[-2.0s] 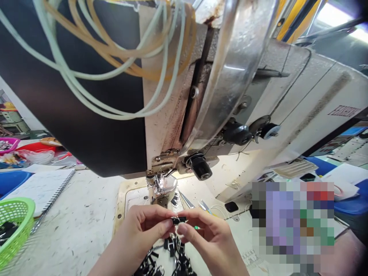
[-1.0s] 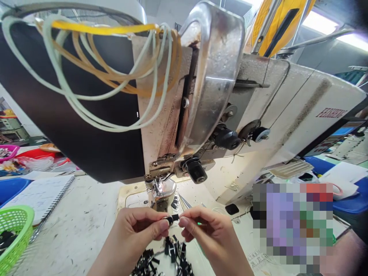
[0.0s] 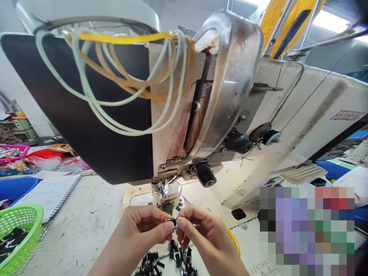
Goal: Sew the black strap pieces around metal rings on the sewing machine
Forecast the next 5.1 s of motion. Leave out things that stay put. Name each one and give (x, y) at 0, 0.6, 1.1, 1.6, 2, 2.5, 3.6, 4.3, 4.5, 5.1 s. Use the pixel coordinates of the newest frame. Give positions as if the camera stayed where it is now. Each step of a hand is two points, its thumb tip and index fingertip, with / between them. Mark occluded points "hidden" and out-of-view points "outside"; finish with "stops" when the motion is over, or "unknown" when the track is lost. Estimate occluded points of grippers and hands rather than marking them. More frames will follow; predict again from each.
black strap piece with metal ring: (173, 222) (165, 193) (164, 194) (162, 193) (159, 195) hidden hidden hidden hidden hidden
black strap piece with metal ring: hidden hidden hidden hidden hidden (169, 249) (182, 223) (176, 221) (169, 213) (163, 194)
left hand: (178, 223)/(174, 228) (165, 189)/(159, 195) (161, 189)/(156, 192) (163, 187)/(159, 190) (161, 187)/(158, 189) (164, 220)/(159, 234) (183, 228)/(186, 231) (181, 225)/(180, 228) (176, 215)/(170, 223) (162, 190)/(158, 194)
right hand: (177, 217)/(175, 230) (181, 200)/(168, 197) (184, 202)/(167, 198) (183, 203)/(167, 191) (168, 255)/(162, 263) (177, 241)/(171, 251) (182, 227)/(179, 226) (178, 215)/(180, 227) (171, 208)/(173, 222) (183, 203)/(166, 193)

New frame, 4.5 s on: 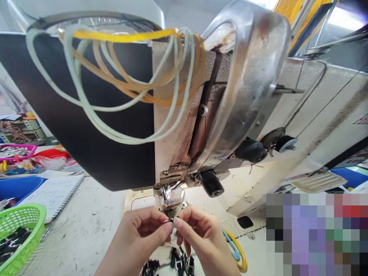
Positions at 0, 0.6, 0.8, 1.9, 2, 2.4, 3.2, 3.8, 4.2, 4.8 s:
black strap piece with metal ring: (171, 221) (166, 199) (166, 199) hidden hidden hidden hidden hidden hidden hidden
black strap piece with metal ring: hidden hidden hidden hidden hidden (173, 260) (185, 255) (187, 243) (181, 238) (168, 205)
left hand: (178, 223)/(173, 231) (164, 195)/(160, 199) (164, 196)/(161, 200) (154, 197)/(150, 217) (154, 201)/(149, 222) (173, 240)/(171, 266) (189, 244)/(195, 256) (189, 239)/(185, 240) (184, 236)/(181, 240) (171, 200)/(165, 210)
right hand: (173, 216)/(175, 230) (186, 209)/(169, 199) (187, 208)/(169, 200) outside outside (184, 259)/(177, 268) (204, 262)/(189, 261) (187, 252)/(184, 241) (182, 236)/(180, 239) (169, 201)/(169, 209)

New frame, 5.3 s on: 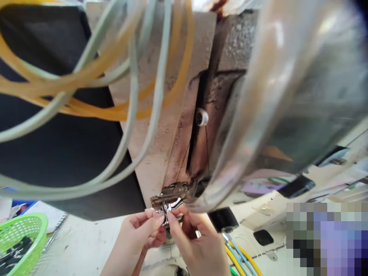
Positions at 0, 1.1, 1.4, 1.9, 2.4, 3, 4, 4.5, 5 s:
black strap piece with metal ring: hidden hidden hidden outside (189, 265) (191, 267) (182, 261) (181, 262) (175, 260)
left hand: (168, 211)/(162, 223) (166, 207)/(161, 212) (166, 204)/(161, 211) (154, 235)/(145, 264) outside/(180, 258) (190, 268)/(187, 271) (184, 261)/(180, 268) (185, 262)/(177, 266) (180, 264)/(176, 261)
right hand: (172, 215)/(172, 230) (184, 228)/(168, 224) (196, 245)/(183, 246) outside (194, 264)/(197, 268) (197, 268)/(195, 246) (186, 262)/(181, 262) (183, 265)/(180, 268) (178, 256)/(179, 269)

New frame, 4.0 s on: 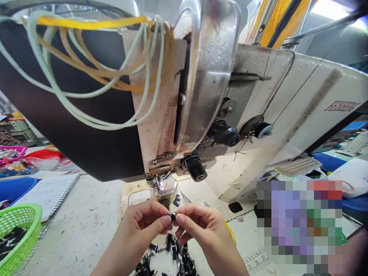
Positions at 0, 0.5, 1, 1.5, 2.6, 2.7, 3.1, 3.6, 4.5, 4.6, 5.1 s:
black strap piece with metal ring: (172, 217) (171, 217) (167, 215) (160, 192) (158, 189) (158, 190) (158, 189) (156, 191) hidden hidden hidden
left hand: (174, 216)/(170, 223) (174, 216)/(169, 221) (170, 216)/(167, 218) (161, 188)/(154, 198) (156, 183)/(152, 190) (157, 183)/(153, 190) (158, 179)/(156, 189) (154, 181)/(153, 188) (181, 220)/(177, 228) (181, 219)/(176, 226) (181, 221)/(180, 226)
right hand: (175, 214)/(172, 219) (172, 217)/(171, 223) (169, 210)/(170, 222) (171, 196)/(163, 194) (177, 198)/(161, 190) (177, 197)/(161, 189) (188, 202)/(176, 198) (163, 248)/(157, 258) (185, 217)/(180, 207) (184, 221)/(178, 216) (177, 224)/(177, 221)

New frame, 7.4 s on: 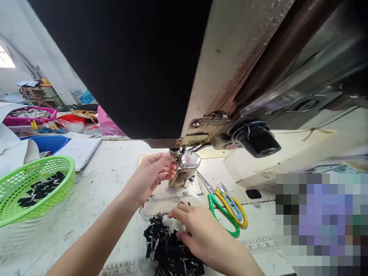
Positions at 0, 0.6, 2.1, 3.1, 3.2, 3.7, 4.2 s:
black strap piece with metal ring: hidden (199, 199) (197, 193) (181, 163) (181, 164) (180, 159) hidden
left hand: (177, 154)/(175, 164) (195, 209)/(195, 193) (201, 195)/(195, 197) (180, 158)/(175, 162) (180, 159)/(175, 163) (180, 153)/(177, 158) (171, 172)/(166, 187)
right hand: (184, 228)/(171, 225) (200, 197)/(200, 203) (200, 191)/(197, 198) (197, 171)/(184, 165) (196, 171)/(184, 165) (197, 193)/(192, 192) (184, 217)/(180, 222)

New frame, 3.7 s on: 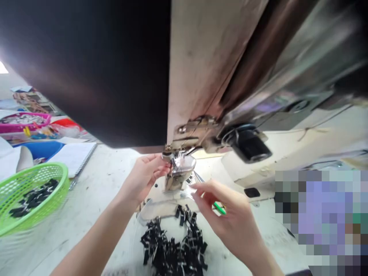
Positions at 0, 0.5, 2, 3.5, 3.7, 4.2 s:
black strap piece with metal ring: hidden (176, 216) (192, 199) (174, 169) (175, 166) (172, 169)
left hand: (172, 159)/(170, 164) (163, 180)/(158, 196) (192, 198)/(190, 198) (167, 162)/(164, 165) (170, 160)/(167, 166) (170, 158)/(169, 165)
right hand: (191, 200)/(186, 199) (180, 224)/(176, 230) (193, 205)/(188, 196) (194, 179)/(177, 173) (193, 178)/(177, 171) (184, 212)/(179, 217)

